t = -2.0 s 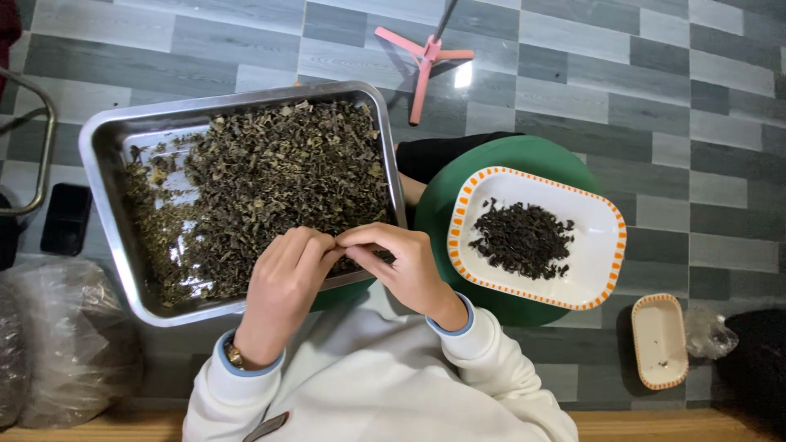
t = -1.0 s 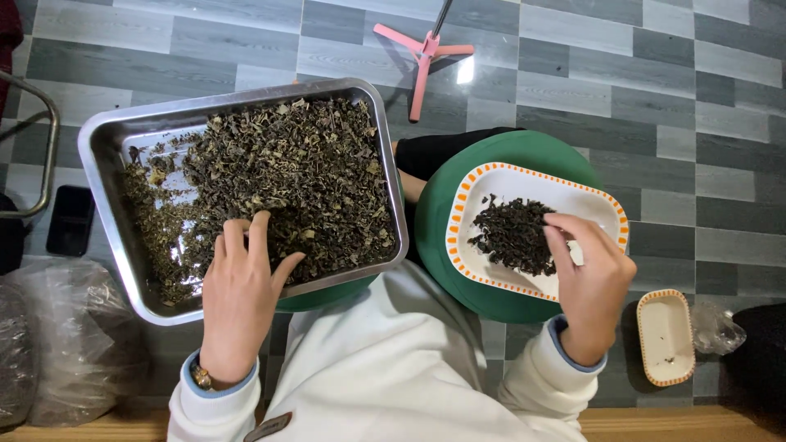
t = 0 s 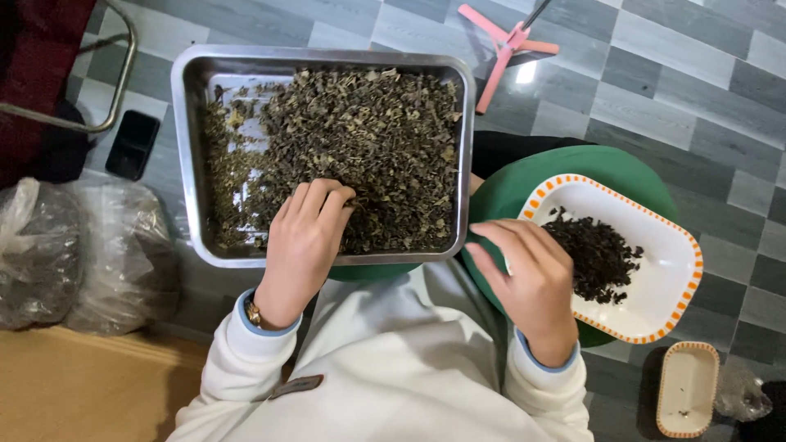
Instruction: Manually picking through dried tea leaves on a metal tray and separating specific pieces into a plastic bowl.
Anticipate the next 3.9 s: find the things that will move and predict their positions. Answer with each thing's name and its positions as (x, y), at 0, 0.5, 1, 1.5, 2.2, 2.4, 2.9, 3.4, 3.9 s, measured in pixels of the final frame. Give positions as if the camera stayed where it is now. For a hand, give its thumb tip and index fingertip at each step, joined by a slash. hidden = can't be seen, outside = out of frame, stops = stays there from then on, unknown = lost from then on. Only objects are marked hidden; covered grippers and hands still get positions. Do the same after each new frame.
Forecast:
dark tea leaf piece: hidden hidden hidden hidden (391, 231) (462, 234) hidden hidden hidden
left hand: (348, 202)/(352, 194) (331, 191)/(322, 192) (352, 221)/(344, 216) (366, 220)/(361, 210) (382, 228)/(383, 226) (370, 225)/(369, 215) (244, 113)/(237, 102) (257, 110)/(254, 99) (256, 106)/(249, 97)
right hand: (469, 238)/(472, 228) (380, 213)/(381, 206) (379, 208)/(377, 207) (381, 211)/(381, 213) (398, 227)/(396, 227) (468, 235)/(468, 229) (593, 257)/(609, 244) (577, 255)/(591, 243) (574, 256)/(587, 242)

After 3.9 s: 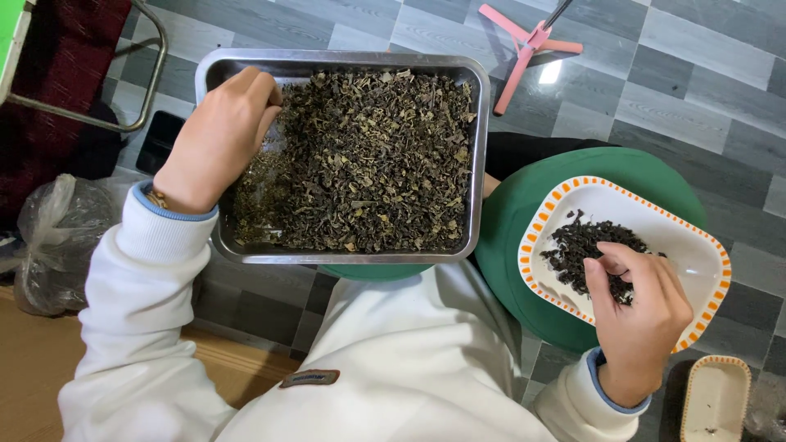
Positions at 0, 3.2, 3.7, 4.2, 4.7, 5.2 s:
left hand: (274, 109)/(267, 100) (346, 214)/(349, 198) (394, 240)/(392, 230) (406, 236)/(416, 232) (278, 118)/(277, 101) (288, 128)/(289, 110)

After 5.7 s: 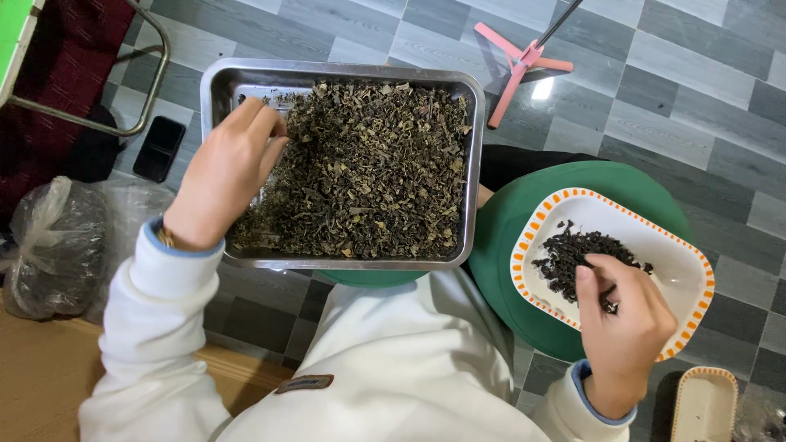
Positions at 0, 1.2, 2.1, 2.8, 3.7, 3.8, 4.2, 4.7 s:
left hand: (281, 137)/(275, 131) (387, 256)/(387, 250) (311, 108)/(330, 88) (311, 100)/(314, 105) (315, 129)/(320, 119) stops
right hand: (587, 269)/(595, 261) (483, 267)/(491, 264) (575, 284)/(584, 273) (563, 279)/(565, 272) stops

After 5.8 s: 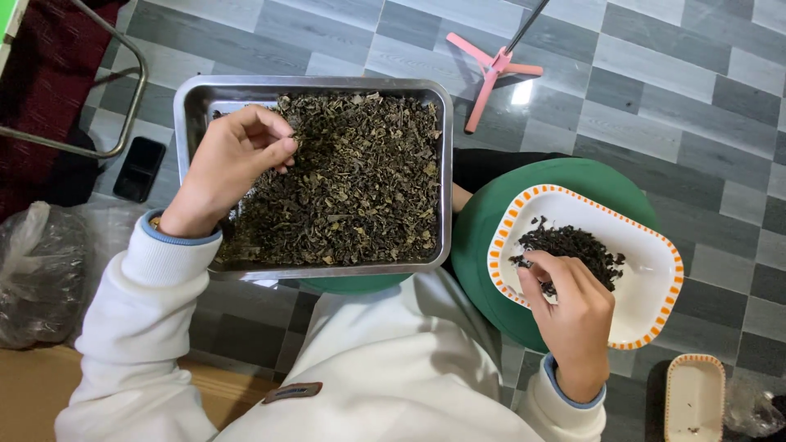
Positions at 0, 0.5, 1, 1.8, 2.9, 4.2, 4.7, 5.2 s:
small dried tea leaf with stem: (296, 138) (308, 144) (345, 197) (379, 216) (374, 226) hidden hidden hidden
left hand: (292, 149)/(289, 139) (303, 155)/(304, 148) (340, 197)/(343, 189) (371, 219)/(371, 215) (366, 226)/(368, 225) (338, 242)/(326, 222) (347, 247)/(323, 209) (351, 251)/(336, 189)
right hand: (523, 269)/(531, 257) (517, 268)/(525, 256) (397, 241)/(400, 232) (392, 210)/(386, 213) (382, 230)/(371, 216) (623, 273)/(642, 263) (394, 251)/(402, 228) (372, 233)/(363, 194)

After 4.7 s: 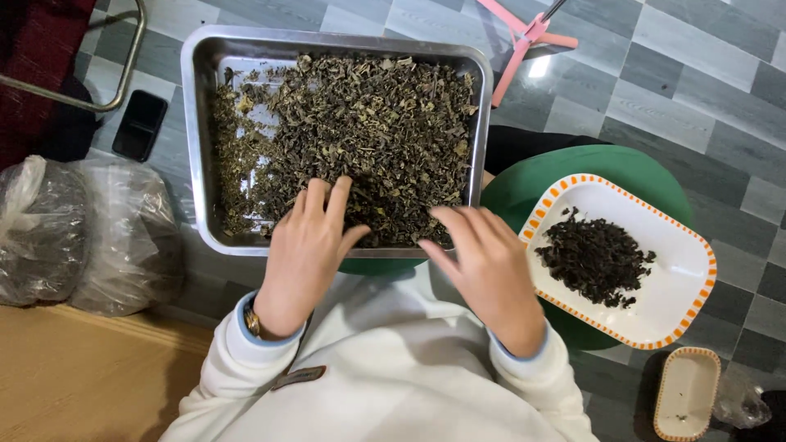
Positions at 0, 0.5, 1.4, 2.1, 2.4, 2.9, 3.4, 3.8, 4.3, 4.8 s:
left hand: (366, 225)/(343, 183) (369, 229)/(360, 162) (373, 200)/(373, 175) (369, 198)/(371, 179) (365, 201)/(366, 182) (385, 259)/(378, 247) (383, 257)/(379, 247) (381, 251)/(379, 245) (376, 248)/(376, 243) (371, 233)/(372, 229)
right hand: (421, 235)/(432, 211) (394, 212)/(389, 169) (416, 213)/(416, 207) (413, 300)/(404, 283) (419, 303)/(404, 286) (421, 302)/(406, 285) (441, 276)/(443, 262) (416, 306)/(414, 292) (410, 310)/(404, 296) (425, 280)/(428, 277)

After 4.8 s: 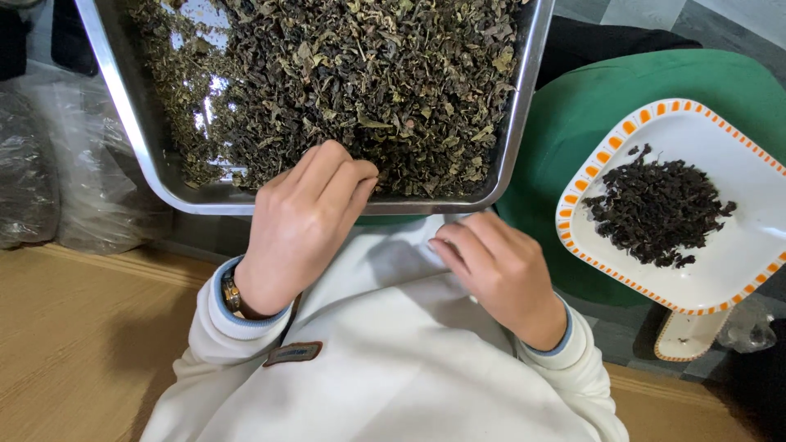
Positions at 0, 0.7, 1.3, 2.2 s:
left hand: (367, 176)/(368, 172) (397, 185)/(405, 171) (391, 187)/(403, 170) (395, 176)/(402, 187)
right hand: (440, 233)/(444, 231) (444, 228)/(450, 222) (457, 174)/(455, 162) (440, 158)/(437, 158)

